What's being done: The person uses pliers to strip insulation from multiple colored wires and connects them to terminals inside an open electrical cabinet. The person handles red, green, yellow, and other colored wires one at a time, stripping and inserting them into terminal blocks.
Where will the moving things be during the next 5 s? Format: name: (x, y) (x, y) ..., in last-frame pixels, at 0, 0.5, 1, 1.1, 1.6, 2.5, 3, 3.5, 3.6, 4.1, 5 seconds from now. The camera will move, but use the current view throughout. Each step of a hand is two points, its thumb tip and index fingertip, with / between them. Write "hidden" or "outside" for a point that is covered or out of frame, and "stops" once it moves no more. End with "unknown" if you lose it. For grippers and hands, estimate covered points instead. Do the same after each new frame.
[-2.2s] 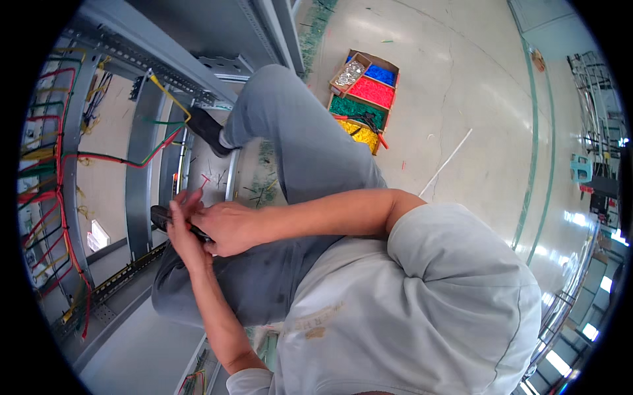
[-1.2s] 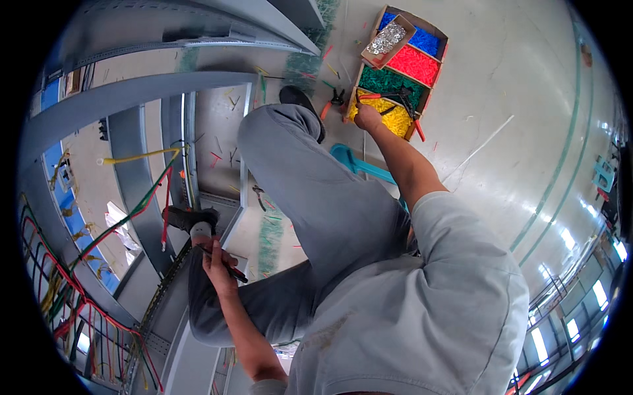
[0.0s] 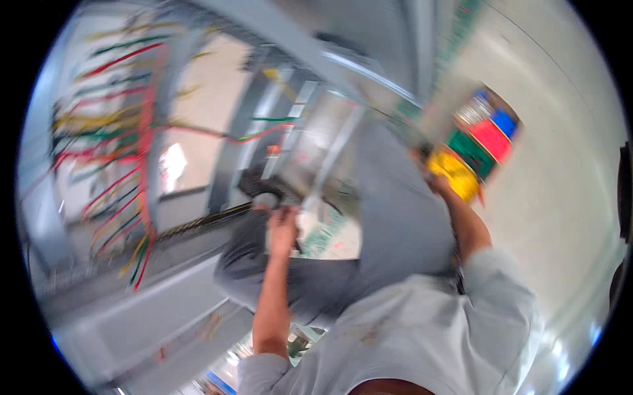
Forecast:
red and black needle-nose pliers: (293, 237) (289, 226) (282, 234) (276, 235) (250, 302) (260, 292) (255, 296) (253, 285) (257, 279) (263, 298) (225, 276)
black-handled wire stripper: (321, 201) (321, 201) (321, 201) (321, 201) (321, 201) (321, 201) (321, 201) (317, 208) (308, 217) (240, 264) (229, 229)
left hand: (295, 204)/(294, 208) (295, 204)/(293, 205) (282, 208)/(282, 209) (274, 213)/(275, 214) (242, 285)/(247, 282) (246, 286)/(250, 282) (250, 288)/(254, 286) (247, 278)/(251, 276) (247, 271)/(253, 269) (256, 289)/(247, 281) (216, 263)/(219, 253)
right hand: (425, 176)/(430, 181) (444, 205)/(445, 204) (448, 196)/(451, 193) (444, 194)/(448, 189) (402, 143)/(401, 146) (339, 197)/(343, 191) (346, 190)/(352, 187) (328, 205)/(332, 204) (315, 213)/(319, 213) (268, 266)/(275, 262) (223, 251)/(233, 242)

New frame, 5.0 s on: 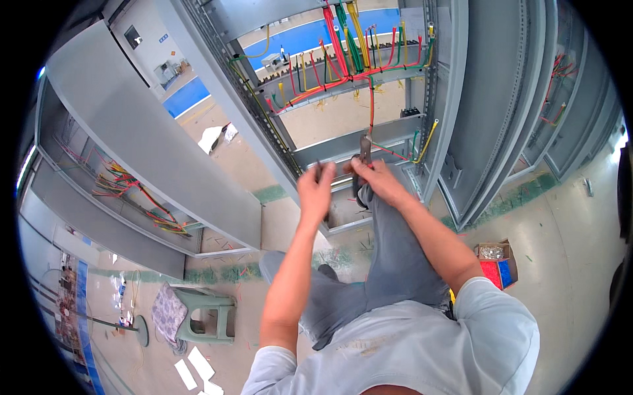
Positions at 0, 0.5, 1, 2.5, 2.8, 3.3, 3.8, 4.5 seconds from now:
red and black needle-nose pliers: (319, 180) (297, 77) (298, 78) (295, 75) (300, 80) (302, 80) (306, 194) (328, 220)
black-handled wire stripper: (363, 158) (334, 81) (319, 62) (336, 71) (326, 64) (333, 80) (460, 212) hidden
thin yellow wire: (304, 69) (304, 69) (304, 69) (304, 69) (310, 73) (320, 80) hidden hidden
left hand: (335, 163)/(334, 165) (304, 63)/(298, 60) (299, 57)/(299, 57) (304, 62)/(302, 63) (310, 67)/(311, 63) (309, 63)/(308, 64) (305, 166)/(311, 165) (321, 193)/(331, 193)
right hand: (356, 160)/(349, 169) (333, 91)/(341, 92) (321, 72)/(330, 74) (334, 80)/(343, 78) (337, 77)/(341, 70) (343, 87)/(344, 86) (456, 222)/(459, 206) (447, 233)/(452, 234)

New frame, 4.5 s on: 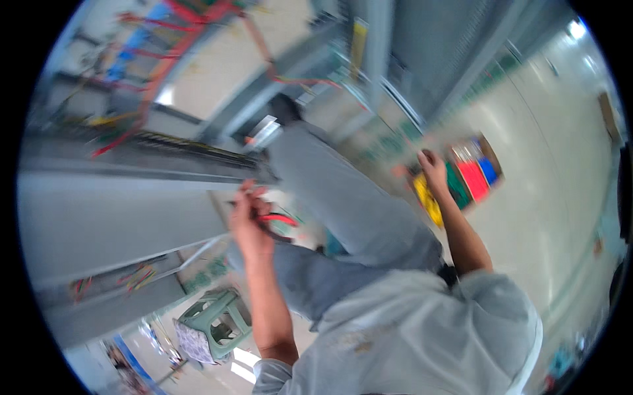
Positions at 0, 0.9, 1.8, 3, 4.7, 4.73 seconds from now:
red and black needle-nose pliers: (263, 219) (152, 53) (143, 48) (160, 117) (130, 85) (131, 86)
thin yellow wire: hidden (123, 61) (133, 59) (130, 80) (115, 68) (117, 69)
left hand: (238, 194)/(251, 183) (125, 57)/(118, 51) (125, 59)/(126, 51) (115, 69)/(122, 59) (120, 72)/(121, 63) (120, 74)/(121, 63)
right hand: (416, 156)/(421, 153) (160, 68)/(174, 51) (153, 67)/(159, 55) (157, 117)/(155, 137) (119, 100)/(136, 105) (119, 101)/(135, 107)

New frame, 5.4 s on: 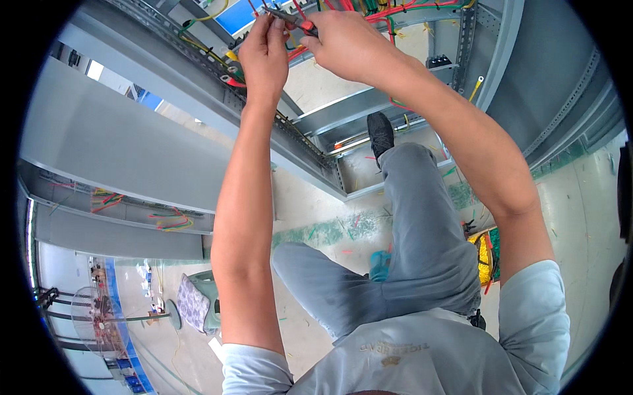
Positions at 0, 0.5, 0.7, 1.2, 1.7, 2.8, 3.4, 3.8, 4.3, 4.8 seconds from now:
red and black needle-nose pliers: (302, 26) (303, 39) (295, 46) (324, 63) (343, 121) (296, 54) (297, 50) (291, 50) (321, 33) (311, 40)
thin yellow wire: (277, 22) (275, 22) (268, 24) (283, 30) (284, 26) (267, 10) stops
thin green wire: hidden hidden hidden (284, 42) (284, 42) (276, 29) (276, 29) (274, 33) (285, 28) (280, 30)
left hand: (280, 20)/(283, 15) (278, 29)/(280, 23) (278, 33)/(282, 25) (271, 16)/(278, 12) (273, 8)/(273, 4) (272, 29)/(275, 18) (272, 31)/(283, 18) (278, 37)/(286, 26) (298, 30)/(298, 15) (284, 31)/(293, 16)
right hand: (304, 34)/(314, 26) (289, 53)/(300, 65) (273, 59)/(291, 73) (317, 68)/(307, 85) (337, 129)/(331, 137) (289, 64)/(289, 76) (292, 53)/(292, 77) (289, 57)/(304, 75) (321, 44)/(337, 42) (314, 52)/(329, 48)

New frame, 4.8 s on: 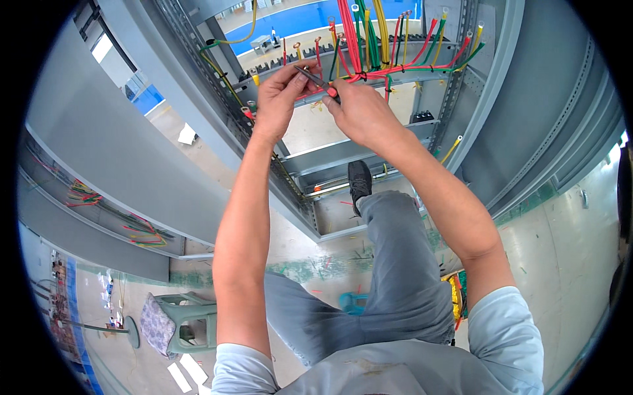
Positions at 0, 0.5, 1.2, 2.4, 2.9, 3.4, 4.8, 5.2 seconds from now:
red and black needle-nose pliers: (325, 88) (315, 99) (336, 105) (338, 49) (323, 82) (309, 97) (312, 87) (311, 84)
thin green wire: (298, 71) (292, 77) (306, 76) (312, 45) (301, 61) (293, 71) (290, 62) (288, 63)
left hand: (304, 74)/(314, 62) (299, 79)/(308, 66) (301, 71)/(305, 56) (318, 50)/(320, 43) (306, 68)/(307, 56) (293, 76)/(301, 64) (295, 66)/(302, 54) (295, 68)/(304, 60)
right hand: (327, 100)/(339, 98) (303, 122)/(319, 129) (333, 119)/(346, 123) (360, 60)/(363, 50) (319, 108)/(332, 108) (300, 103)/(310, 119) (304, 90)/(297, 110) (301, 94)/(298, 115)

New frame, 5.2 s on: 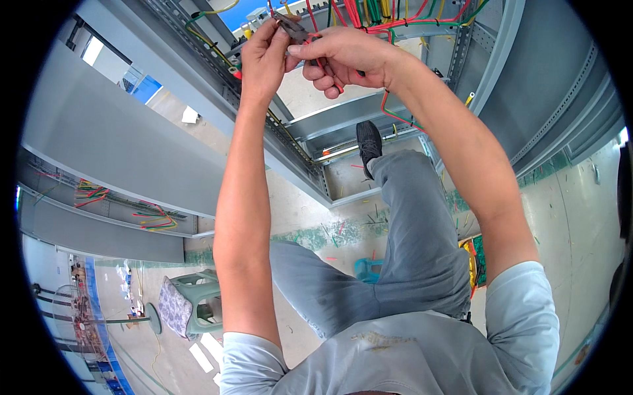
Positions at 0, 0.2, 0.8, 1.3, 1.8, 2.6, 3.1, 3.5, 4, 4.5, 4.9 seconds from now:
red and black needle-nose pliers: (304, 39) (303, 26) (310, 37) (305, 42) (310, 52) (303, 28) (300, 37) (344, 74) (350, 87) (315, 37) (300, 23)
right hand: (293, 50)/(292, 73) (302, 43)/(322, 46) (298, 54)/(317, 66) (295, 67)/(318, 71) (298, 68)/(312, 79) (331, 42)/(334, 21) (310, 64)/(314, 58) (334, 91)/(345, 104) (347, 98)/(351, 103) (320, 54)/(323, 43) (338, 33)/(333, 18)

